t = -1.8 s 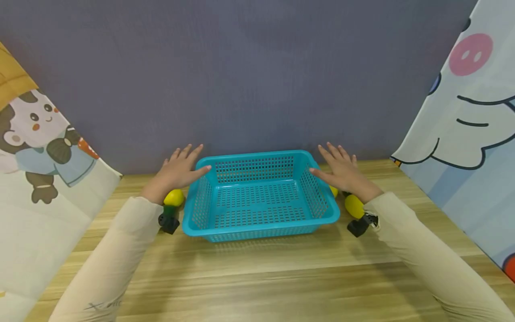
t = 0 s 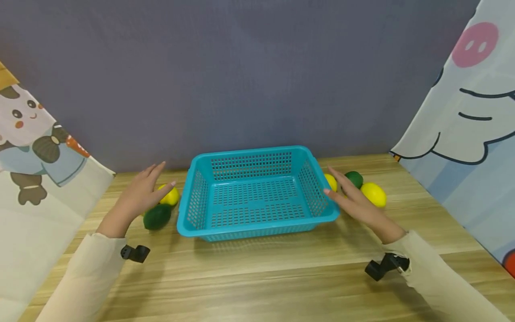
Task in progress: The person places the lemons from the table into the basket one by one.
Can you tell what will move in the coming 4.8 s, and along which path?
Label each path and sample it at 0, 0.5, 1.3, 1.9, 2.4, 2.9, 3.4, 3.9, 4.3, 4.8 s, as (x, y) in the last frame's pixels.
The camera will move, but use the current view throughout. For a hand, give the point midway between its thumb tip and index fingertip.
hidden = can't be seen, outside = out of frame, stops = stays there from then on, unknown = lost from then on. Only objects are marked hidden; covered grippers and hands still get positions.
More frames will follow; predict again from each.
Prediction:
green lemon: (157, 216) (157, 216) (157, 216) (157, 216) (160, 214) (160, 214) (160, 214) (159, 214) (160, 211) (163, 207)
left hand: (170, 173) (163, 188) (161, 202) (161, 210) (162, 213) (161, 215) (161, 216) (161, 216) (161, 212) (164, 208)
right hand: (331, 178) (332, 187) (328, 200) (327, 205) stops

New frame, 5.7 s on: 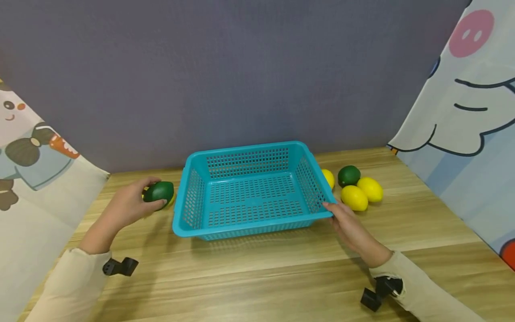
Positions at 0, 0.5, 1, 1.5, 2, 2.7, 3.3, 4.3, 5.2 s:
green lemon: (159, 193) (162, 184) (170, 175) (181, 169) (195, 166) (211, 163) (216, 162) (227, 169) (231, 181)
left hand: (162, 192) (166, 184) (175, 174) (186, 167) (199, 163) (215, 159) (220, 158) (233, 165) (237, 178)

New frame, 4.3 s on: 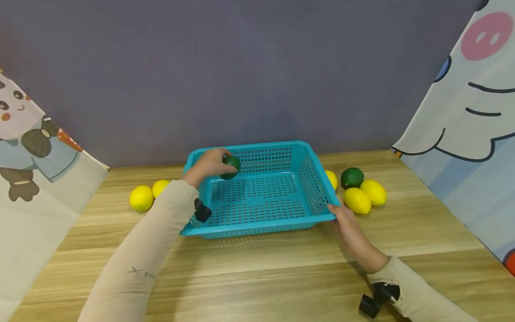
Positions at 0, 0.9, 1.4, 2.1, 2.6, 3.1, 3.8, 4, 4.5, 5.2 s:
green lemon: (229, 167) (233, 180) (233, 183) stops
left hand: (236, 164) (239, 177) (240, 180) (242, 179) (238, 167) (219, 153) (190, 158) (181, 159) (169, 171) (154, 180)

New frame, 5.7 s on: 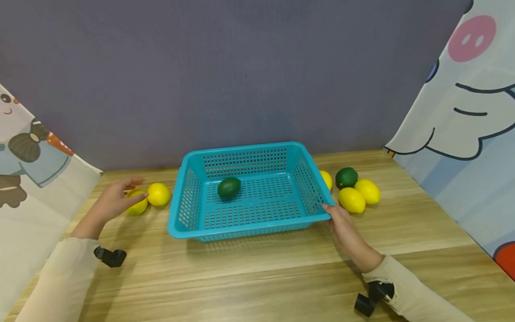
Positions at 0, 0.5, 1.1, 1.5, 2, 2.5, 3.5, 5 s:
yellow lemon: (136, 202) (136, 202) (136, 202) (135, 202) (135, 202) (134, 203) (129, 198) (149, 182)
left hand: (144, 187) (142, 189) (140, 191) (139, 192) (139, 193) (137, 196) (132, 189) (152, 173)

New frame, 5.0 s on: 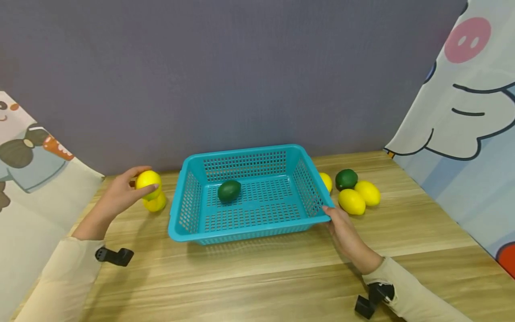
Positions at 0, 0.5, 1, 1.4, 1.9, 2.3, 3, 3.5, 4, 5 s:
yellow lemon: (149, 185) (156, 180) (164, 175) (166, 172) (174, 168) (181, 166) (193, 163) (202, 161) (214, 161) (230, 163)
left hand: (153, 177) (161, 172) (169, 167) (172, 163) (180, 158) (186, 156) (198, 154) (208, 152) (219, 153) (236, 155)

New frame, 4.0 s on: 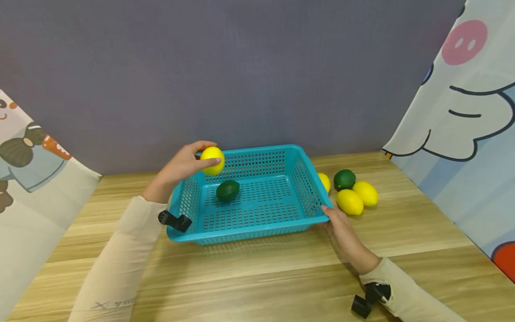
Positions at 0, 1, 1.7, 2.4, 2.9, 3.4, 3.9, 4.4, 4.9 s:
yellow lemon: (212, 161) (229, 163) (242, 170) (253, 182) (256, 190) (257, 194) stops
left hand: (218, 153) (235, 156) (251, 165) (263, 177) (266, 185) (268, 191) (267, 192) (267, 194) (267, 186)

